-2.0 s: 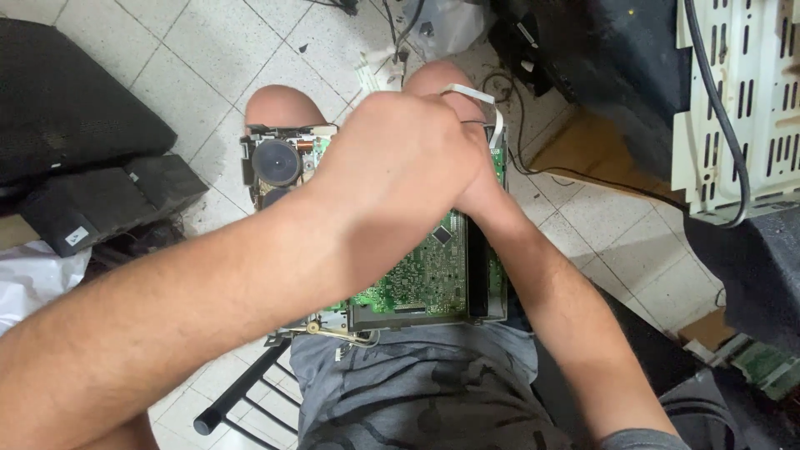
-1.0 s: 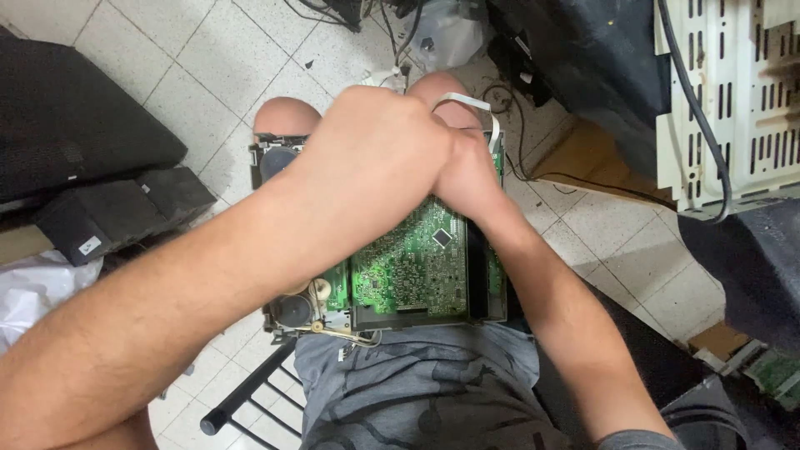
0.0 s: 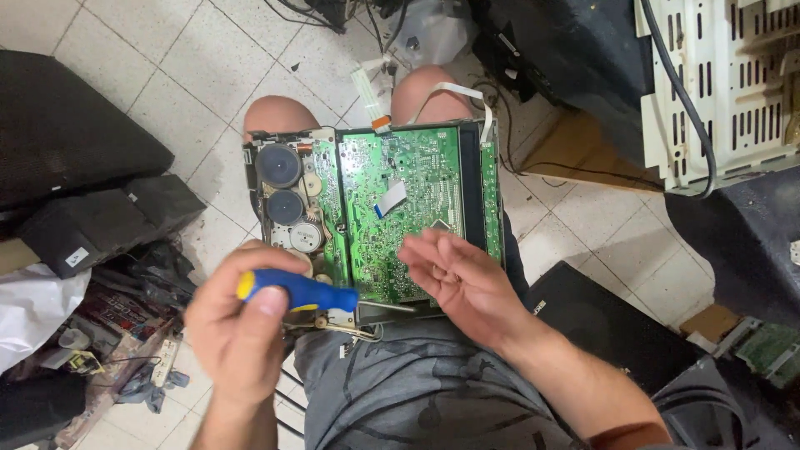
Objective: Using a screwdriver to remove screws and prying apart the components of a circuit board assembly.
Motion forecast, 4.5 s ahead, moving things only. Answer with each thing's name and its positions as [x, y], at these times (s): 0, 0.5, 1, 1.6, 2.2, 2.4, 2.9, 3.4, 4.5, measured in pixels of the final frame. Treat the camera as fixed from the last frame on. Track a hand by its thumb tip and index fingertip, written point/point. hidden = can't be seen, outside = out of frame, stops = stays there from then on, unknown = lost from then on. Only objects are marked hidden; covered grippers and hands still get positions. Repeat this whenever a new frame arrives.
blue and yellow screwdriver: [328, 297] [328, 298] [331, 297] [337, 306] [354, 330] [371, 337] [379, 337] [346, 333] [342, 247]
left hand: [281, 298]/[302, 271] [258, 299]/[289, 269] [264, 303]/[289, 272] [295, 331]/[303, 296] [335, 370]/[323, 324] [374, 371]/[346, 342] [379, 383]/[359, 349] [364, 343]/[317, 342] [362, 229]/[346, 213]
right hand: [448, 247]/[421, 231] [442, 256]/[418, 231] [437, 271]/[422, 255] [440, 270]/[429, 273] [446, 268]/[436, 262] [459, 261]/[443, 256] [462, 261]/[444, 256] [442, 273]/[410, 265] [471, 242]/[447, 279]

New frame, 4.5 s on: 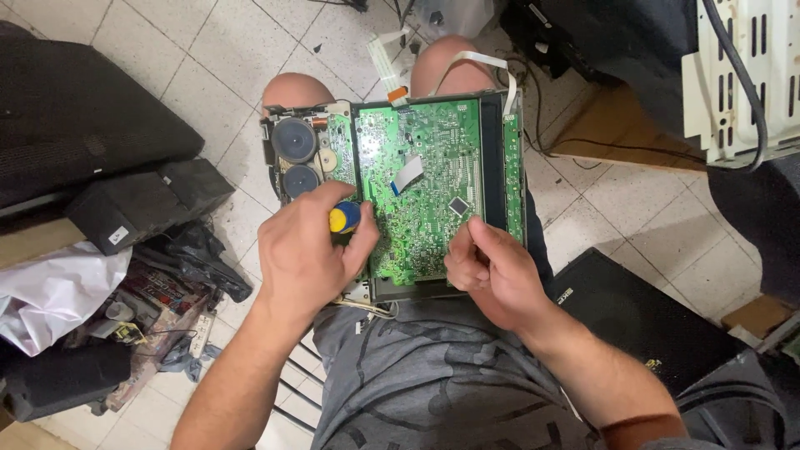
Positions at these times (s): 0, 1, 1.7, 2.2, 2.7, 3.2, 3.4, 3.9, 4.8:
blue and yellow screwdriver: [346, 217] hidden hidden hidden hidden hidden hidden hidden [315, 307]
left hand: [367, 200]/[350, 182] [390, 214]/[351, 214] [384, 228]/[361, 221] [362, 244]/[362, 238] [369, 247]/[369, 241] [373, 236]/[366, 227] [373, 237]/[373, 212] [369, 248]/[365, 242] [314, 334]/[306, 291]
right hand: [482, 218]/[455, 255] [390, 208]/[391, 207] [386, 217]/[387, 201] [384, 202]/[386, 202] [393, 208]/[402, 209] [508, 171]/[500, 173] [478, 206]/[470, 184] [478, 206]/[461, 183] [482, 209]/[463, 250]

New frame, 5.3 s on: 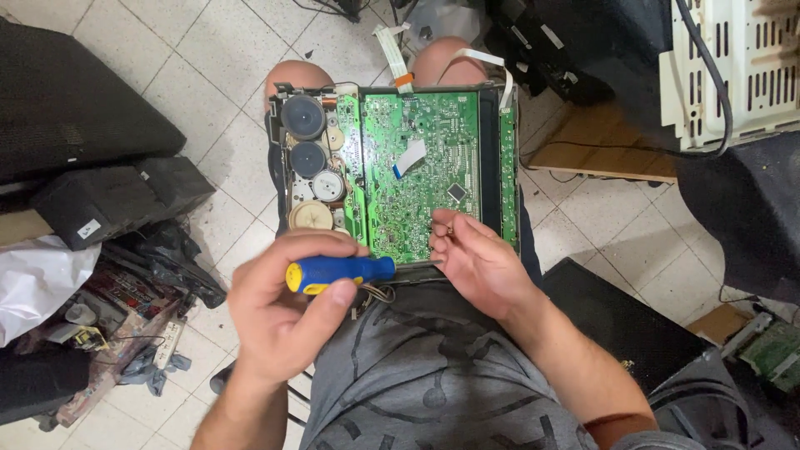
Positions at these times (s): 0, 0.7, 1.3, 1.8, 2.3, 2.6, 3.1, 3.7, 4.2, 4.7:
blue and yellow screwdriver: [355, 270] [399, 268] [403, 268] [436, 284] [397, 252] [420, 183] [431, 172] [447, 183] hidden hidden
left hand: [354, 291]/[350, 256] [400, 287]/[392, 258] [400, 283]/[393, 259] [445, 323]/[430, 303] [411, 270]/[399, 244] [443, 185]/[426, 158] [454, 175]/[439, 151] [464, 189]/[457, 153] [457, 177]/[442, 170] [445, 187]/[439, 186]
right hand: [458, 222]/[434, 216] [477, 197]/[449, 208] [479, 193]/[451, 206] [486, 196]/[461, 213] [493, 197]/[437, 225] [490, 214]/[448, 233] [511, 194]/[491, 203] [459, 197]/[451, 167] [442, 184]/[450, 177] [443, 181]/[450, 175]

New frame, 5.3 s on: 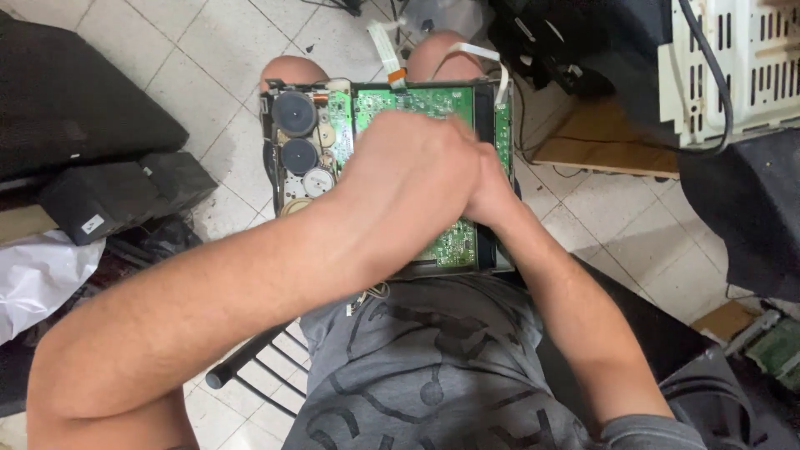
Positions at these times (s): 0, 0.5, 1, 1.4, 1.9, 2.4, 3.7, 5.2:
left hand: [457, 176]/[449, 179] [451, 190]/[454, 187] [448, 191]/[444, 191] [442, 187]/[439, 188] [420, 192]/[414, 193] [420, 199]/[415, 199] [426, 197]/[425, 185] [316, 246]/[320, 183]
right hand: [433, 180]/[445, 178] [430, 179]/[438, 173] [427, 182]/[431, 172] [427, 181]/[427, 166] [426, 176]/[433, 167] [422, 179]/[419, 165] [422, 181]/[436, 187] [486, 187]/[473, 161]

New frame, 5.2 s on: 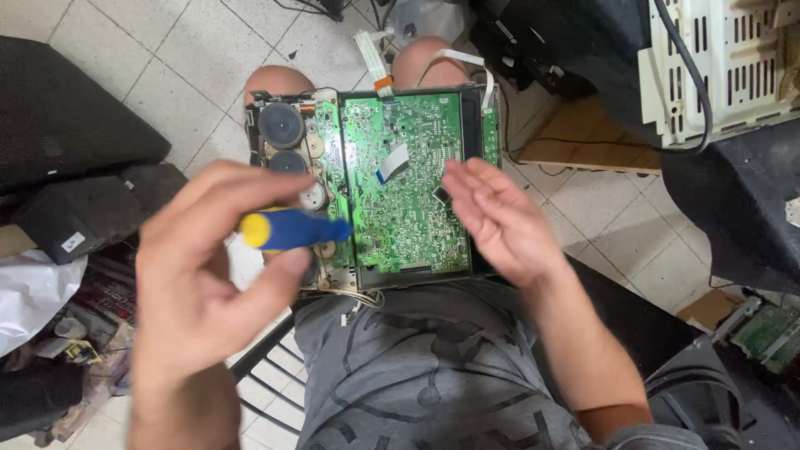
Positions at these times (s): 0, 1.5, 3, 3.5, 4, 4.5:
blue and yellow screwdriver: [312, 230] [375, 263] hidden hidden hidden hidden
left hand: [317, 256]/[320, 193] [359, 278]/[357, 246] [472, 155]/[448, 149] [467, 150]/[456, 153] [469, 152]/[461, 151] [472, 159]/[461, 159]
right hand: [481, 191]/[467, 167] [451, 249]/[431, 198] [449, 172]/[459, 172] [443, 173]/[450, 161] [437, 173]/[441, 158] [432, 172]/[435, 160]

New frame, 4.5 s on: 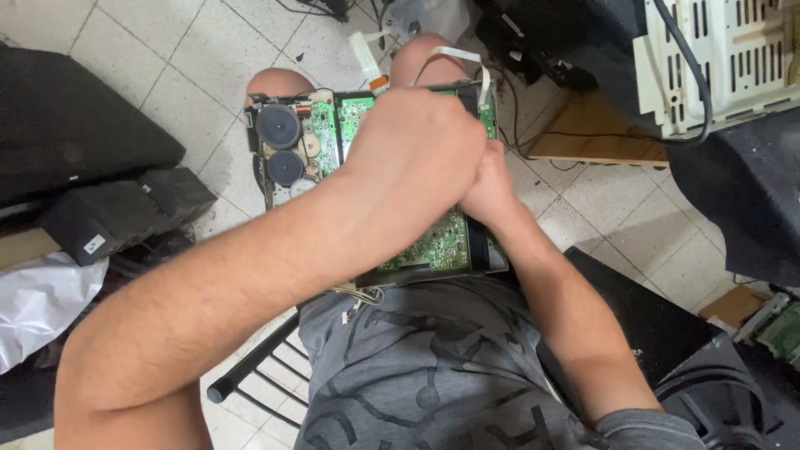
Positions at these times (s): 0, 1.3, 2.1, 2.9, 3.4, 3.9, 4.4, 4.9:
blue and yellow screwdriver: hidden hidden hidden [371, 299] [355, 284] [357, 288] [368, 290] [343, 295]
small metal screw: hidden hidden hidden hidden hidden hidden [477, 157] [451, 218]
left hand: [460, 154]/[449, 154] [455, 140]/[447, 175] [452, 152]/[442, 181] [341, 311]/[342, 281] [325, 295]/[323, 269] [328, 298]/[325, 273] [334, 305]/[335, 274] [314, 314]/[310, 277]
right hand: [426, 168]/[430, 155] [426, 172]/[427, 164] [424, 172]/[423, 167] outside unknown

